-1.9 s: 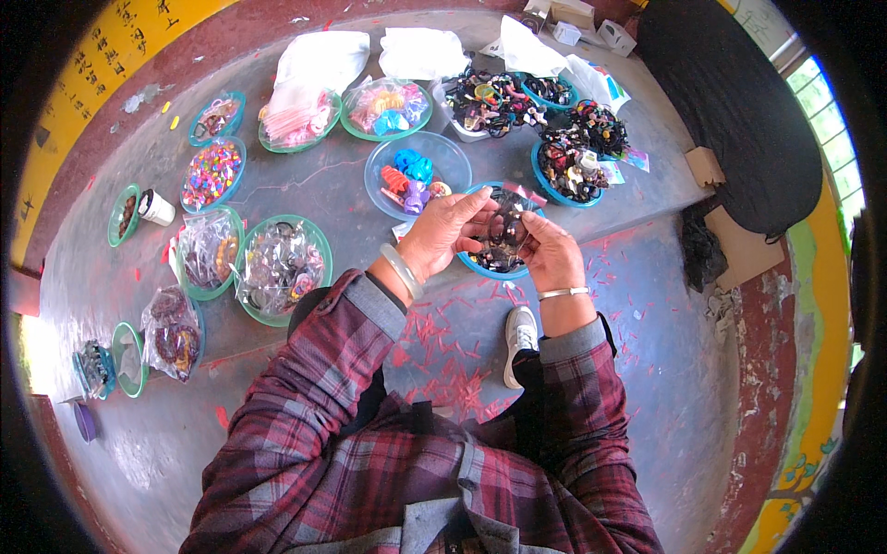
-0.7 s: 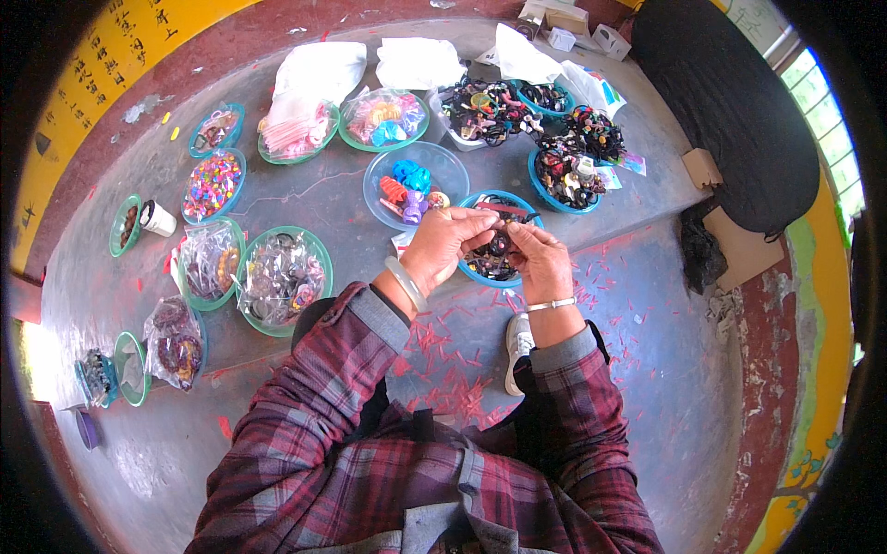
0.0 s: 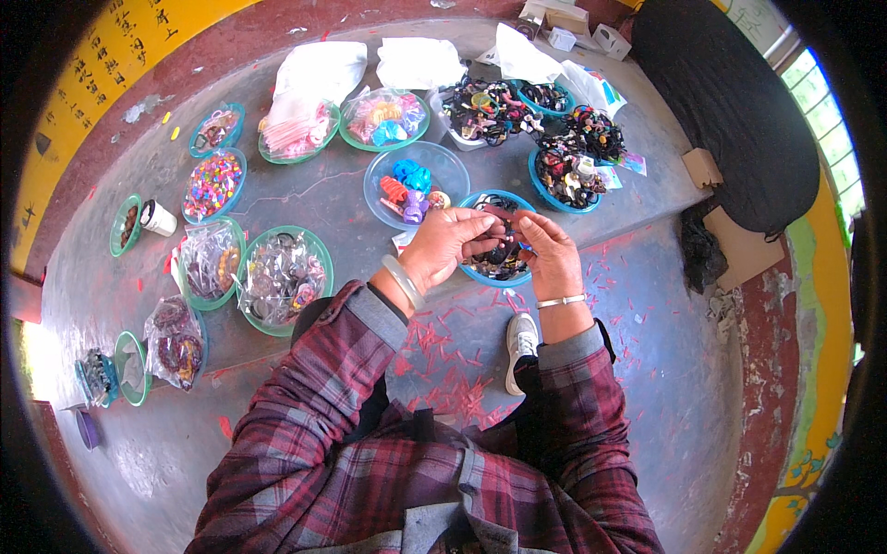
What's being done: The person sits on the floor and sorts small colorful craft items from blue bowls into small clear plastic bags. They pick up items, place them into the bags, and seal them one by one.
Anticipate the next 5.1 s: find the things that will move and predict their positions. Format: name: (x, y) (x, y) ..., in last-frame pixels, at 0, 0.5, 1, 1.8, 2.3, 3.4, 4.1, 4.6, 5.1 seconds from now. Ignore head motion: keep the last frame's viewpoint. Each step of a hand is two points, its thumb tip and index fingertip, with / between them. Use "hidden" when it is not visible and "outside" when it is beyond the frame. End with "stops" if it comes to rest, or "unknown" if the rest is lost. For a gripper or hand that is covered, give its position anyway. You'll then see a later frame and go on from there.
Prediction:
small clear bag with black hair ties: (504, 235) (503, 238) (503, 239) (495, 249) (496, 250) (495, 252) (498, 252) (496, 252) (502, 249)
left hand: (484, 218)/(498, 220) (487, 217)/(503, 222) (486, 220)/(498, 225) (495, 246)/(502, 236) (498, 247)/(507, 236) (498, 252)/(503, 245) (500, 247)/(505, 242) (499, 250)/(504, 248) (496, 240)/(501, 239)
right hand: (527, 219)/(524, 218) (536, 219)/(529, 226) (528, 222)/(528, 214) (508, 239)/(509, 241) (508, 241)/(512, 242) (507, 246)/(512, 247) (511, 240)/(513, 238) (511, 245)/(513, 242) (513, 237)/(511, 232)

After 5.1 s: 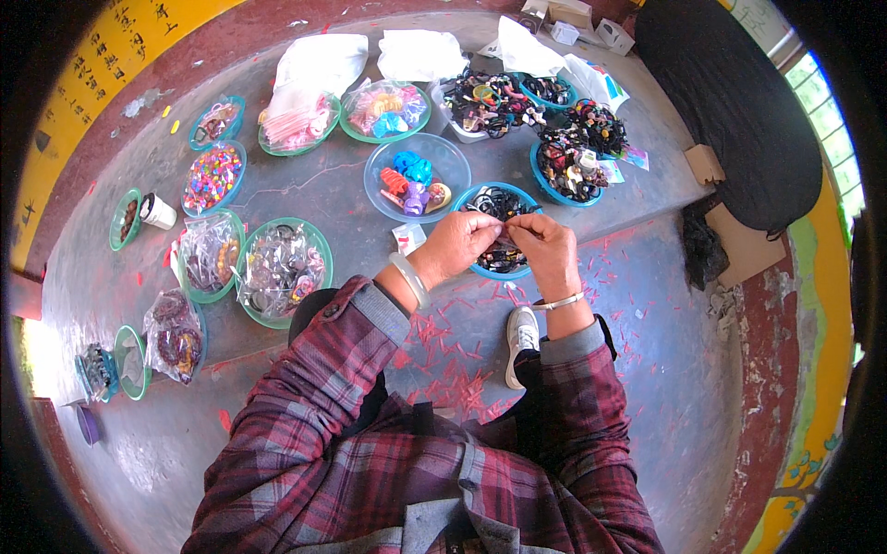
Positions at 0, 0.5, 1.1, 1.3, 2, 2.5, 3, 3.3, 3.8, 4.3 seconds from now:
small clear bag with black hair ties: (503, 241) (502, 241) (499, 246) (501, 245) (503, 239) (500, 240) (500, 242) (499, 242) (502, 236) (495, 224)
left hand: (497, 232)/(502, 231) (500, 230)/(501, 227) (500, 243)/(506, 232) (502, 240)/(507, 231) (495, 226)/(502, 227) (499, 231)/(502, 221) (502, 233)/(505, 222) (499, 236)/(503, 229) (489, 217)/(500, 221) (478, 205)/(483, 207)
right hand: (514, 229)/(512, 224) (513, 232)/(512, 224) (513, 235)/(516, 234) (518, 231)/(519, 228) (517, 228)/(514, 227) (511, 230)/(512, 225) (516, 231)/(518, 230) (515, 231)/(516, 230) (544, 224)/(541, 223) (597, 255)/(600, 253)

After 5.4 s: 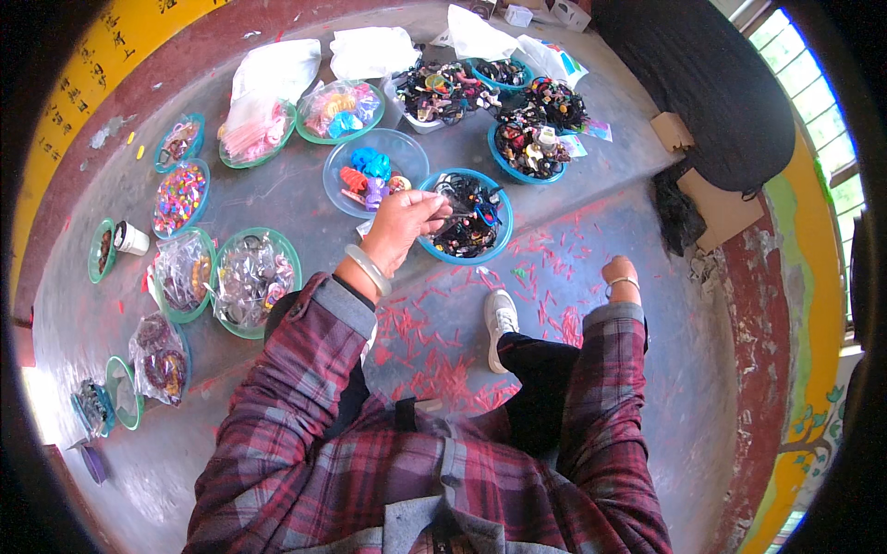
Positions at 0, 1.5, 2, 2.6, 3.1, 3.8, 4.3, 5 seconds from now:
left hand: (437, 199)/(447, 202) (449, 203)/(458, 202) (442, 199)/(457, 200) (441, 202)/(458, 198) (443, 199)/(455, 200) (446, 197)/(462, 206) (446, 196)/(459, 200) (454, 207)/(461, 212)
right hand: (608, 261)/(608, 254) (478, 209)/(475, 204) (479, 214)/(473, 203) (482, 215)/(472, 208) (487, 203)/(481, 191) (479, 206)/(478, 208) stops

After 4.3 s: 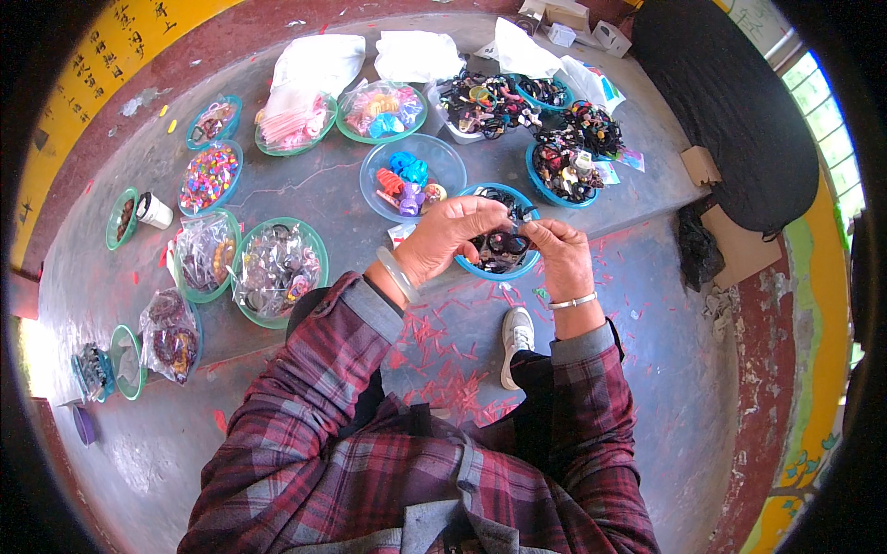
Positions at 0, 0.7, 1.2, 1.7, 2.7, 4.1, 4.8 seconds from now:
small clear bag with black hair ties: (507, 240) (502, 243) (390, 205) (245, 308) hidden hidden hidden
stack of clear bags with red strips: (401, 234) (401, 234) (401, 234) (401, 234) (401, 234) (401, 234) (418, 252)
left hand: (495, 212)/(506, 217) (500, 224)/(505, 229) (372, 183)/(382, 185) (229, 300)/(230, 298) (281, 313)/(278, 302) (320, 149)/(346, 153) (370, 174)/(386, 177)
right hand: (528, 227)/(525, 229) (527, 229)/(525, 232) (539, 215)/(527, 219) (516, 228)/(508, 234) (501, 234)/(495, 241) (526, 220)/(519, 225) (413, 274)/(428, 267)

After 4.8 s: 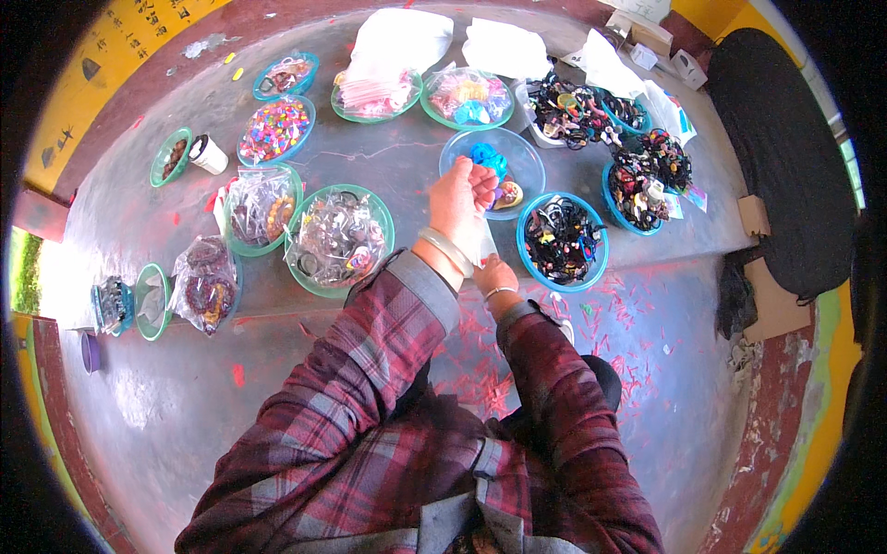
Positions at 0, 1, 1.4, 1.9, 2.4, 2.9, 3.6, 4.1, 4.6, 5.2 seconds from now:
stack of clear bags with red strips: (484, 247) (556, 212) (576, 234) (581, 241) (581, 248) (592, 256) (601, 263) (599, 267) (595, 268) (589, 279)
left hand: (463, 161)/(479, 167) (556, 210)/(566, 211) (572, 239)/(581, 236) (577, 235)/(587, 236) (576, 245)/(586, 243) (582, 261)/(591, 256) (593, 270)/(602, 203) (586, 276)/(610, 220) (583, 275)/(602, 221) (578, 288)/(610, 239)
right hand: (473, 267)/(488, 263) (583, 248)/(586, 244) (582, 240)/(590, 242) (604, 235)/(598, 233) (617, 233)/(605, 236) (625, 249)/(619, 249) (622, 234)/(612, 238) (612, 232)/(604, 238) (608, 248)/(601, 238) (591, 248)/(580, 253)

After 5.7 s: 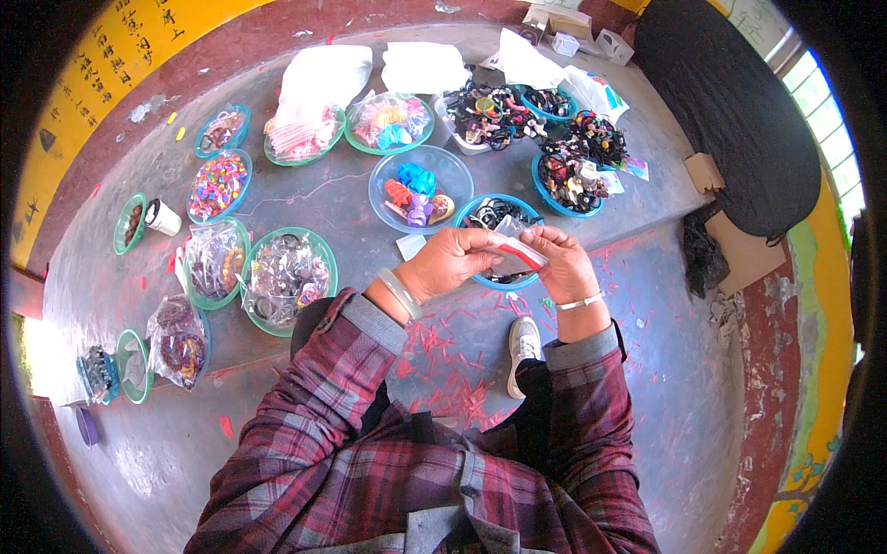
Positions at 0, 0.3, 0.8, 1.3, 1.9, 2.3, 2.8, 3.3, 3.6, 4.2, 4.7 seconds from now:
stack of clear bags with red strips: (513, 252) (508, 254) (508, 251) (508, 257) (500, 249) (497, 248) (487, 251) (484, 265) (482, 268) (456, 258) (415, 266)
single empty clear bag: hidden hidden hidden hidden hidden hidden hidden hidden (513, 257) (536, 217) (508, 232)
left hand: (499, 262)/(515, 248) (498, 257)/(511, 251) (496, 254)/(507, 247) (494, 258)/(506, 250) (499, 231)/(513, 235) (495, 226)/(507, 233) (484, 227)/(492, 241) (486, 246)/(492, 250) (488, 250)/(491, 254) (454, 239)/(462, 243) (410, 262)/(407, 263)
right hand: (530, 233)/(525, 234) (526, 231)/(521, 231) (533, 231)/(524, 226) (532, 246)/(520, 229) (529, 223)/(526, 225) (527, 226)/(525, 226) (517, 249)/(510, 224) (521, 245)/(522, 241) (531, 238)/(532, 235) (581, 219)/(578, 218) (552, 223)/(548, 223)

